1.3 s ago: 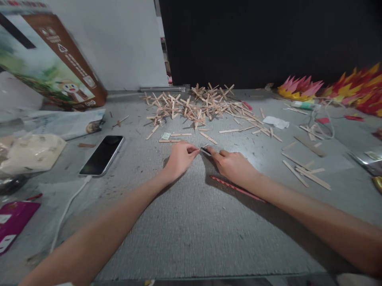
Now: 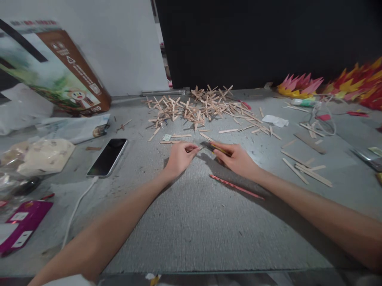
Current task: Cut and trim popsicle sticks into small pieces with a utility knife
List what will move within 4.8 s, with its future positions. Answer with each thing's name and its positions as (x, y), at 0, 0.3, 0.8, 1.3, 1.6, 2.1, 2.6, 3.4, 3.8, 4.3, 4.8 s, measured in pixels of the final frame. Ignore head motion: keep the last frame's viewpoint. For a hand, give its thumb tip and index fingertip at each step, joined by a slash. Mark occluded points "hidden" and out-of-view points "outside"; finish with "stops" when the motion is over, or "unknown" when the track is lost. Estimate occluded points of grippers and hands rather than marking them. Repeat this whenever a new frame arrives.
yellow utility knife: (218, 149) (226, 143) (228, 145) (229, 145) (231, 143) (223, 152) (222, 155) (214, 159) (216, 166) (214, 160) (221, 165)
wooden popsicle stick: (200, 148) (209, 147) (214, 152) (216, 152) (216, 152) (203, 139) (202, 140) (200, 140) (200, 140) (200, 139) (192, 136)
left hand: (200, 149)/(199, 151) (207, 150)/(205, 152) (215, 157)/(214, 156) (214, 156)/(209, 161) (216, 156)/(215, 164) (203, 147)/(203, 156) (201, 150)/(202, 155) (198, 150)/(200, 157) (198, 151)/(200, 156) (199, 148)/(199, 156) (192, 141)/(194, 151)
right hand: (214, 151)/(208, 144) (219, 145)/(220, 146) (219, 147)/(224, 151) (222, 147)/(227, 153) (224, 144)/(229, 150) (221, 155)/(214, 143) (219, 157)/(212, 145) (213, 158)/(207, 146) (213, 156)/(209, 146) (214, 157)/(208, 145) (217, 151)/(207, 144)

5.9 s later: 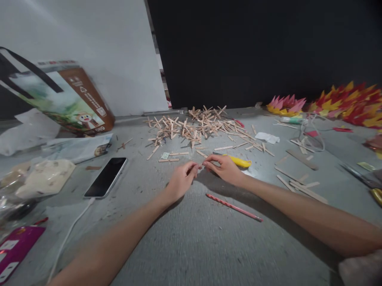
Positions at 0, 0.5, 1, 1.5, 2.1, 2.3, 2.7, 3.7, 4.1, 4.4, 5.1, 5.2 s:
yellow utility knife: (237, 161) (237, 161) (237, 161) (237, 161) (237, 161) (237, 161) (237, 161) (237, 161) (237, 161) (224, 157) (223, 141) (220, 144)
smartphone: (106, 177) (106, 177) (113, 173) (114, 171) (122, 166) (122, 166) (122, 167) (116, 172) stops
wooden popsicle stick: (201, 165) (205, 157) (204, 157) (204, 158) (205, 158) (206, 157) (204, 158) (205, 155) (204, 157) (203, 160) (194, 150) (193, 150)
wooden popsicle stick: (169, 160) (169, 160) (169, 160) (169, 160) (169, 160) (169, 160) (169, 160) (186, 159) (194, 158) (198, 161) (195, 148) (194, 148)
left hand: (199, 165)/(200, 171) (136, 159)/(124, 150) (118, 172)/(98, 164) (120, 170)/(96, 162) (127, 170)/(103, 151) (127, 170)/(102, 153) (126, 169)/(96, 157) (175, 155)/(177, 155) (194, 154)/(197, 157) (198, 159)/(195, 161) (194, 155)/(191, 159) (192, 154)/(189, 159)
right hand: (204, 163)/(204, 166) (210, 155)/(211, 163) (210, 155)/(211, 163) (210, 156)/(211, 163) (210, 156)/(211, 164) (210, 156)/(211, 164) (210, 156)/(211, 164) (212, 153)/(211, 160) (210, 156)/(211, 164) (215, 157)/(217, 154) (221, 146)/(223, 150) (216, 149)/(221, 154)

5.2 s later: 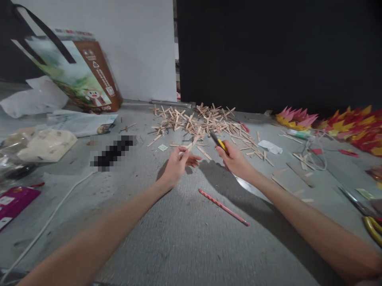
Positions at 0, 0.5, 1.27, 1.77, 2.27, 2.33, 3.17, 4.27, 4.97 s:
yellow utility knife: (221, 145) (215, 159) (210, 163) (211, 165) (211, 170) (211, 170) (221, 155) (217, 159) (217, 155)
wooden popsicle stick: (193, 145) (195, 145) (185, 149) stops
wooden popsicle stick: (195, 143) (195, 142) (189, 147) (194, 146) (196, 147) (196, 147) (205, 156) (210, 158) (203, 153)
left hand: (192, 149)/(188, 153) (197, 154)/(196, 155) (194, 155)/(194, 163) (195, 157)/(194, 166) (199, 158)/(193, 167) (199, 158)/(193, 166) (205, 162)/(202, 173) (210, 168)/(206, 172) (202, 157)/(198, 163)
right hand: (217, 148)/(220, 154) (208, 160)/(211, 166) (209, 167)/(200, 151) (209, 167)/(200, 151) unknown

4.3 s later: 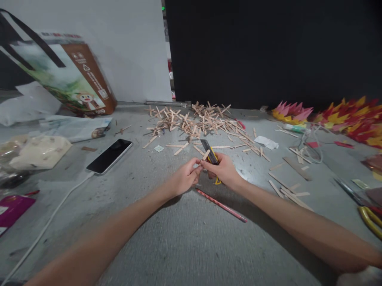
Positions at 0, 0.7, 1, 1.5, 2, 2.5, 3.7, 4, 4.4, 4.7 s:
yellow utility knife: (212, 157) (213, 154) (218, 154) (216, 153) (216, 152) (216, 152) (216, 156) (211, 161) (207, 165) (208, 165)
wooden popsicle stick: (205, 157) (197, 152) (204, 157) (201, 168) stops
wooden popsicle stick: (175, 145) (175, 145) (175, 145) (175, 145) (175, 145) (175, 145) (181, 147) (187, 150) stops
left hand: (206, 167)/(202, 171) (197, 156)/(194, 163) (197, 160)/(196, 167) (198, 166)/(197, 167) (175, 153)/(177, 154) (172, 155)/(177, 154) (182, 150)/(183, 154) (195, 158)/(191, 154) (195, 163)/(192, 149) (195, 163)/(192, 150)
right hand: (200, 162)/(207, 164) (212, 152)/(213, 154) (212, 152)/(214, 154) (208, 155)/(215, 153) (211, 154)/(214, 150) (211, 154)/(214, 152) (213, 159)/(212, 146) (210, 165)/(203, 153) (207, 168)/(198, 157) (208, 168)/(199, 157)

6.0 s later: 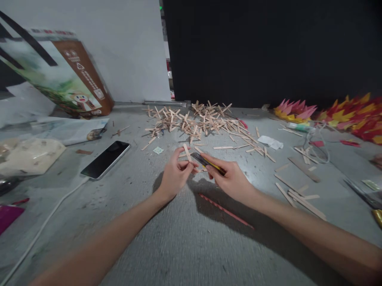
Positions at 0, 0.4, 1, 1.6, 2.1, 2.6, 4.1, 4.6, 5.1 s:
yellow utility knife: (211, 165) (208, 169) (211, 167) (208, 168) (218, 162) (211, 177) (208, 170) (223, 155) (220, 157)
wooden popsicle stick: (187, 153) (187, 154) (187, 151) (188, 152) (189, 151) (205, 159) (205, 159) (166, 147) (168, 152)
left hand: (196, 162)/(190, 150) (195, 163)/(190, 150) (196, 159)/(188, 158) (196, 161)/(189, 162) (199, 160)/(191, 159) (210, 183)/(205, 170) (206, 176)/(201, 174) (166, 151)/(168, 150) (178, 159)/(177, 160)
right hand: (208, 168)/(199, 155) (208, 172)/(197, 157) (209, 170)/(199, 155) (207, 172)/(198, 157) (209, 165)/(206, 160) (214, 172)/(203, 165) (209, 173)/(205, 166) (217, 155)/(217, 154) (215, 156)/(216, 155)

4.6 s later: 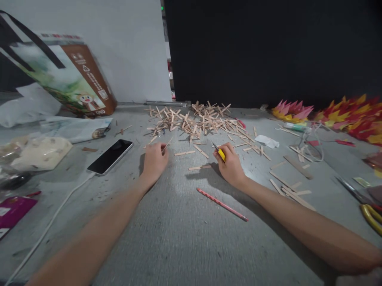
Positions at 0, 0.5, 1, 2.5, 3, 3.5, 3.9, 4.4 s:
yellow utility knife: (221, 153) (218, 155) (222, 156) (210, 161) (208, 165) (208, 173) (208, 174) (205, 174)
wooden popsicle stick: (185, 153) (184, 154) (189, 152) (191, 153) (192, 154) (195, 153) (195, 152) (193, 150)
left hand: (167, 149)/(169, 148) (178, 157)/(178, 158) (191, 155)/(190, 153) (192, 157)/(190, 167) (190, 161)/(191, 167) (189, 163)/(190, 167) (192, 157)/(191, 165) (192, 153)/(192, 166)
right hand: (215, 153)/(214, 152) (213, 154)/(214, 153) (215, 157)/(216, 154) (206, 162)/(201, 157) (203, 164)/(197, 160) (200, 163)/(195, 167) (199, 163)/(198, 169) (197, 162)/(198, 169)

